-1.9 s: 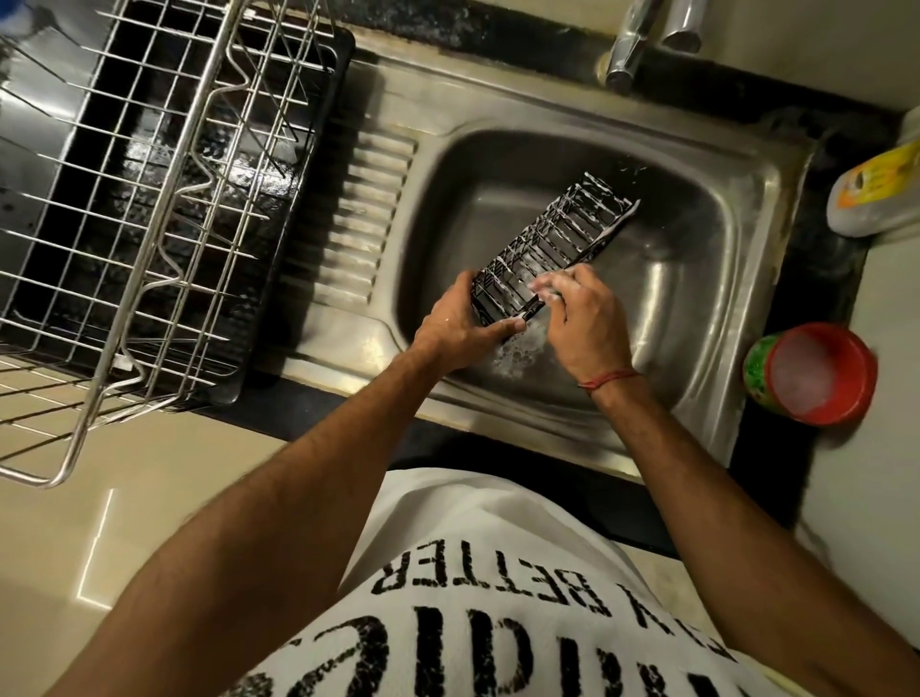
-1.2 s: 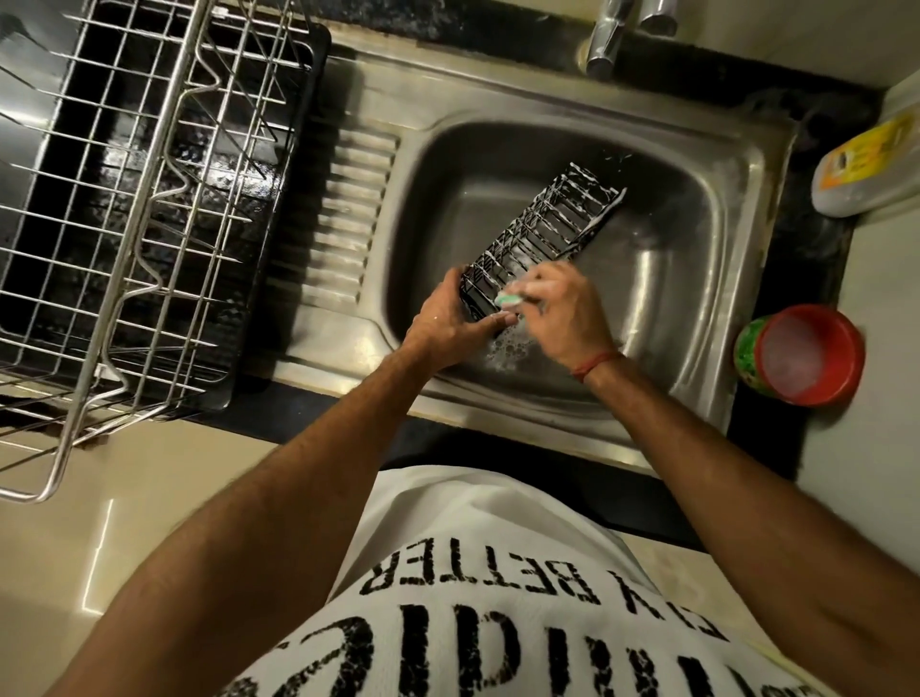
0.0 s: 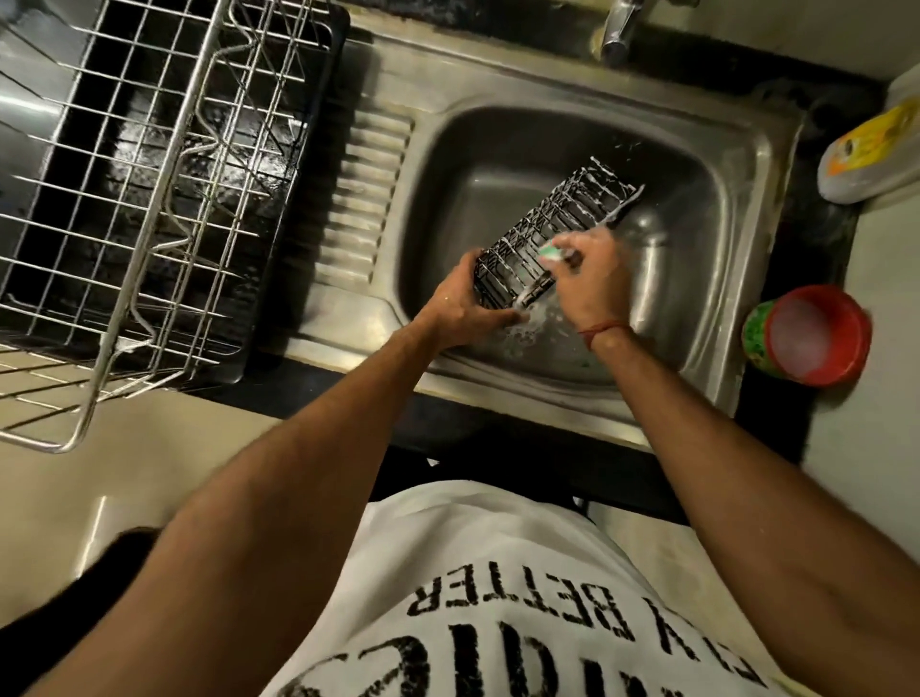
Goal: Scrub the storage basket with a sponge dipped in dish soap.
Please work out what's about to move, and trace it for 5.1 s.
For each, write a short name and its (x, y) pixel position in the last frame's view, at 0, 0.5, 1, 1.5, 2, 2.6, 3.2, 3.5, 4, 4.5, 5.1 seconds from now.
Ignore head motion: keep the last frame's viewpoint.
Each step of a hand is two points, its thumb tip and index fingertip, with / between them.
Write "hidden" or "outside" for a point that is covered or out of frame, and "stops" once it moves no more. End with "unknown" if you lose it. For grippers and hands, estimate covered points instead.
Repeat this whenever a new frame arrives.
black wire storage basket: (555, 236) (560, 221) (551, 217) (559, 212) (550, 214) (554, 209) (540, 209) (542, 207) (556, 200) (547, 206) (555, 202)
small soapy green sponge: (553, 251) (577, 234) (617, 191) (590, 199) (556, 222) (535, 219) (587, 141) (591, 136) (634, 157) (534, 175) (512, 195)
left hand: (521, 325)/(490, 263) (569, 262)/(517, 207) (595, 221)/(539, 144) (562, 241)/(517, 183) (542, 242)/(516, 179) (536, 247)/(523, 185) (522, 253)/(519, 194) (523, 248)/(521, 191) (524, 245)/(523, 187) (518, 244)/(520, 191) (517, 242)/(504, 180)
right hand: (541, 259)/(550, 246) (564, 236)/(567, 229) (606, 197)/(604, 187) (596, 200)/(590, 182) (562, 218)/(566, 210) (543, 211)/(541, 202) (582, 137)/(590, 131) (586, 133)/(596, 128) (623, 154)/(634, 160) (533, 172)/(531, 165) (530, 207)/(513, 195)

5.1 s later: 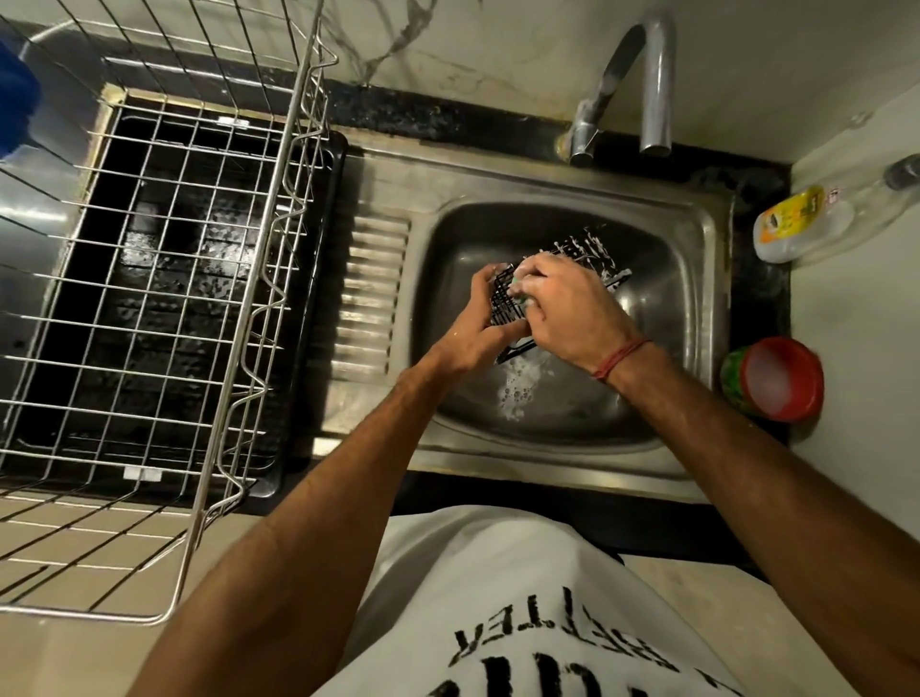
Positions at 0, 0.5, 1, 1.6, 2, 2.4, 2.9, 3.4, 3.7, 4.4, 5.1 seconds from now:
black wire storage basket: (555, 292) (555, 290) (551, 296) (549, 296) (552, 295) (556, 294) (546, 304) (543, 308) (551, 301) (558, 301) (557, 296)
small soapy green sponge: (517, 289) (542, 301) (532, 267) (560, 271) (578, 298) (612, 245) (559, 240) (536, 267) (562, 285) (609, 252) (605, 234)
left hand: (528, 330)/(505, 274) (528, 327)/(499, 273) (533, 320)/(525, 268) (542, 318)/(525, 272) (538, 320)/(528, 272) (539, 319)/(527, 275) (540, 323)/(525, 283) (547, 323)/(529, 279) (542, 324)/(527, 281) stops
right hand: (535, 299)/(518, 288) (547, 297)/(532, 282) (526, 271)/(518, 263) (552, 272)/(551, 268) (579, 297)/(576, 281) (602, 245)/(610, 247) (549, 244)/(553, 235) (541, 270)/(536, 259) (573, 283)/(560, 271) (598, 259)/(603, 245) (595, 242)/(606, 231)

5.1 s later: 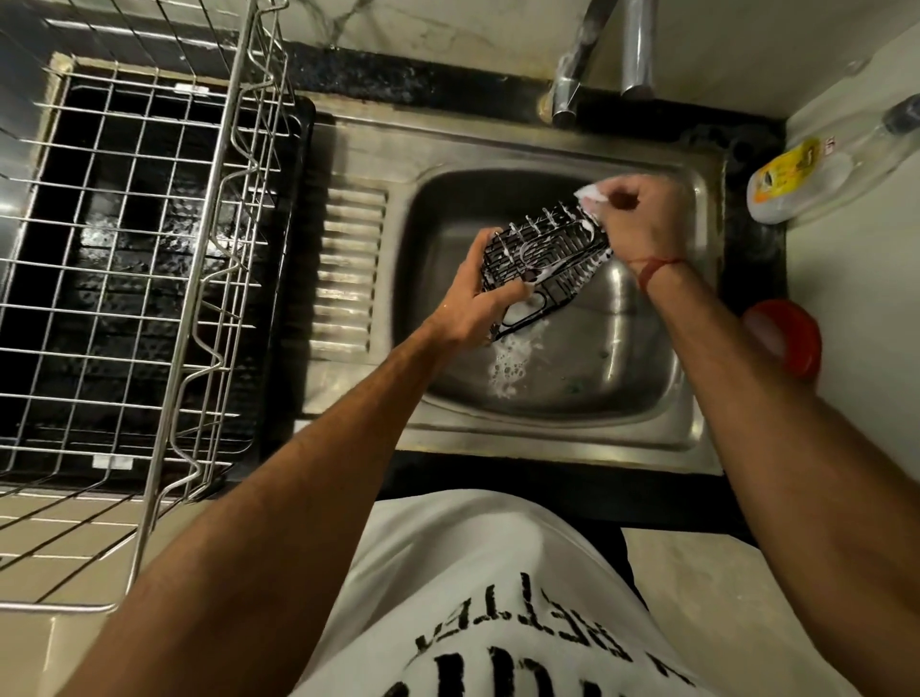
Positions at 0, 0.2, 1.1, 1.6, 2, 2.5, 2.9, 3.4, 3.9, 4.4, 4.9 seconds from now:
black wire storage basket: (542, 263) (541, 269) (517, 279) (489, 299) (498, 297) (509, 299) (511, 292) stops
small soapy green sponge: (591, 195) (529, 219) (595, 216) (555, 255) (549, 261) (542, 279) (562, 254) (534, 280) (522, 310) (551, 238) (518, 248)
left hand: (519, 296)/(509, 248) (528, 296)/(518, 248) (576, 284)/(524, 232) (554, 282)/(482, 256) (498, 347)/(449, 303) (505, 342)/(457, 294) stops
right hand: (580, 205)/(592, 193) (532, 220)/(522, 212) (589, 229)/(583, 209) (550, 255)/(548, 248) (541, 267)/(537, 258) (544, 284)/(536, 277) (570, 257)/(560, 252) (540, 277)/(533, 274) (529, 305)/(521, 302) (558, 235)/(554, 225) (516, 250)/(515, 251)

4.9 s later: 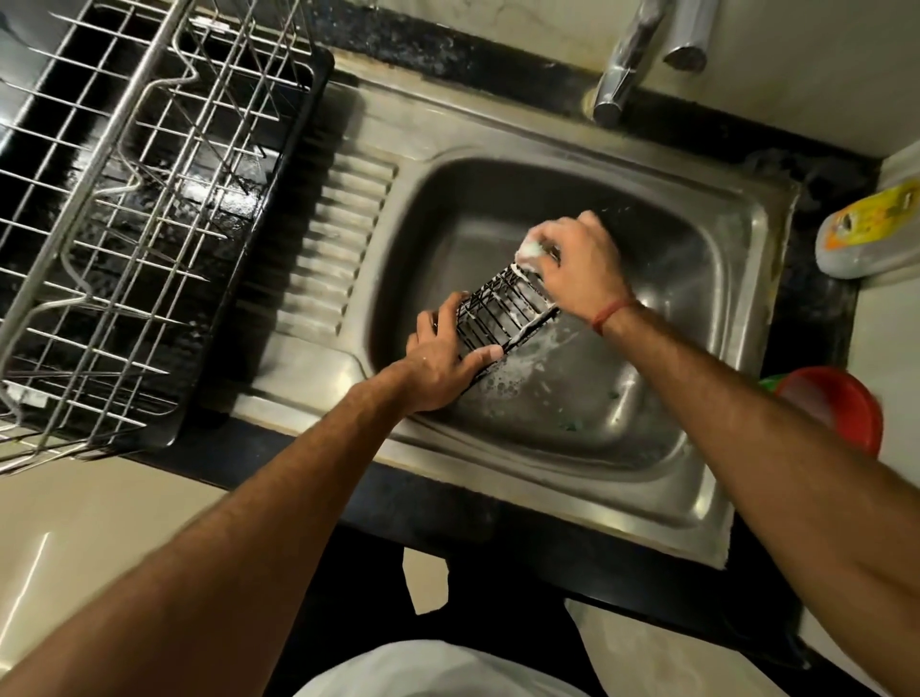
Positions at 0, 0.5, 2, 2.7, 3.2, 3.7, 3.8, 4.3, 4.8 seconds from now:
black wire storage basket: (517, 299) (517, 301) (534, 318) (536, 321) (539, 323) (526, 297) (535, 300) (554, 297) (539, 248)
small soapy green sponge: (530, 253) (536, 257) (507, 311) (514, 361) (488, 406) (558, 366) (576, 359) (644, 283) (612, 196)
left hand: (499, 351)/(462, 296) (498, 350)/(464, 296) (463, 349)/(461, 332) (459, 346)/(450, 340) (462, 347)/(450, 339) (483, 350)/(480, 335) (504, 362)/(498, 347) (579, 330)/(558, 280) (569, 219)/(533, 167)
right hand: (527, 255)/(526, 256) (529, 258)/(528, 259) (510, 311)/(505, 305) (520, 359)/(519, 346) (491, 409)/(483, 395) (547, 363)/(542, 361) (563, 351)/(553, 354) (635, 273)/(628, 282) (597, 192)/(607, 186)

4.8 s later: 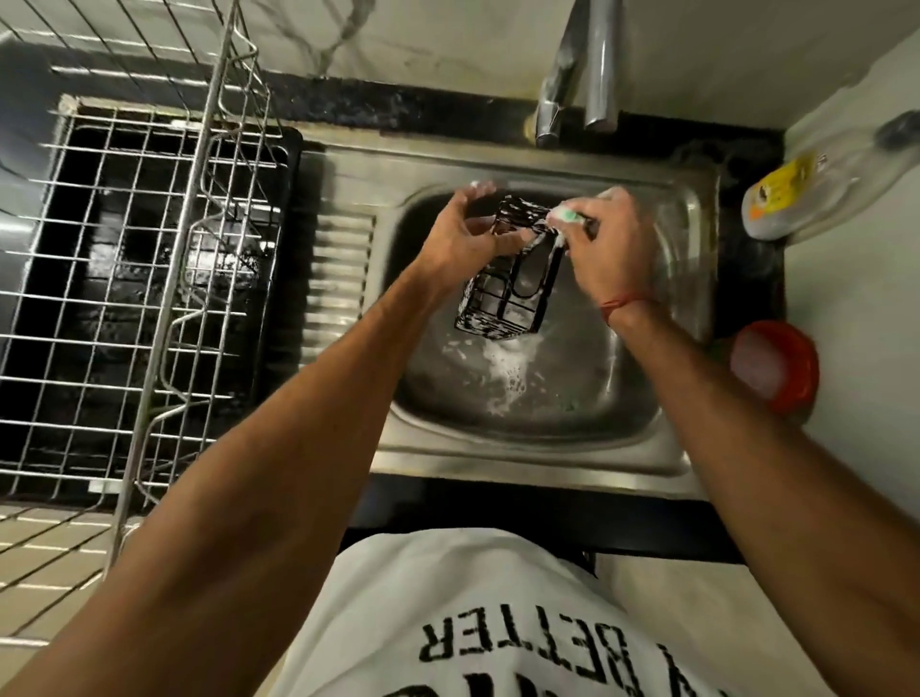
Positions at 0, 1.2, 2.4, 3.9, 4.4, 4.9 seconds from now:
black wire storage basket: (513, 269) (515, 249) (524, 268) (548, 279) (539, 290) (514, 303)
small soapy green sponge: (565, 217) (487, 296) (532, 226) (622, 262) (623, 297) (564, 328)
left hand: (534, 244)/(493, 199) (511, 297)/(468, 236) (517, 328)/(485, 251) (516, 325)/(499, 243) (544, 303)/(463, 266) (517, 363)/(459, 308)
right hand: (552, 216)/(560, 207) (490, 296)/(483, 287) (529, 223)/(534, 216) (606, 256)/(602, 258) (609, 299)/(606, 288) (555, 329)/(562, 320)

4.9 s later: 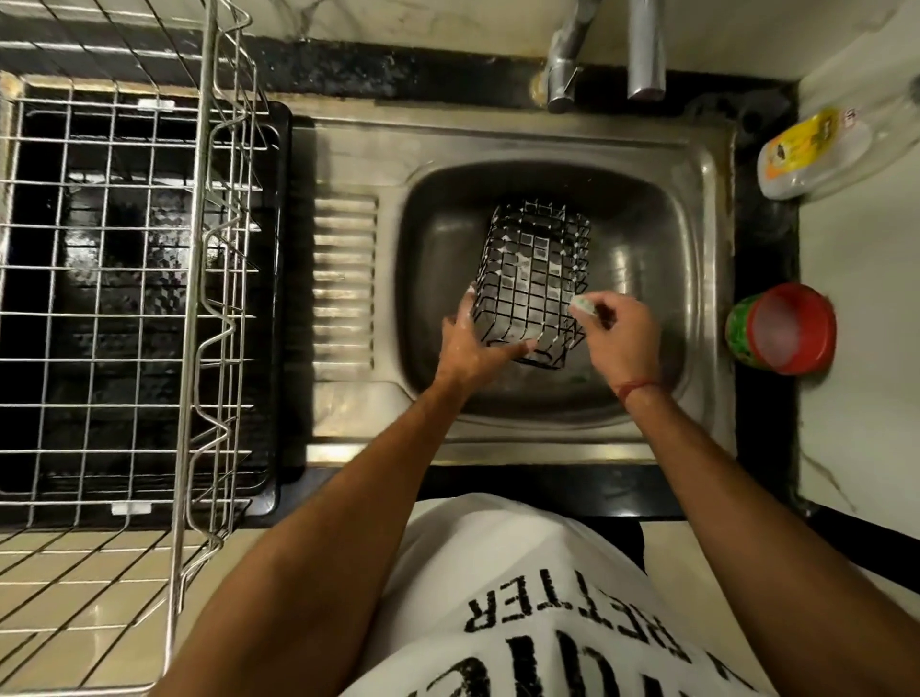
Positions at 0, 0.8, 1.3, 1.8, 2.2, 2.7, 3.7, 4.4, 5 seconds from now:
small soapy green sponge: (584, 305) (547, 329) (546, 279) (541, 288) (542, 377) (562, 354) (516, 261) (502, 322) (492, 329)
left hand: (539, 344)/(471, 289) (532, 359)/(472, 290) (530, 356)/(487, 283) (527, 356)/(486, 290) (527, 355)/(483, 288) (526, 355)/(482, 289) (525, 353)/(485, 287) (519, 356)/(469, 292) (525, 351)/(486, 320)
right hand: (575, 306)/(580, 296) (545, 336)/(543, 321) (540, 282)/(546, 281) (540, 292)/(542, 290) (548, 377)/(539, 373) (566, 355)/(557, 347) (515, 259)/(515, 253) (502, 329)/(494, 324) (490, 336)/(484, 331)

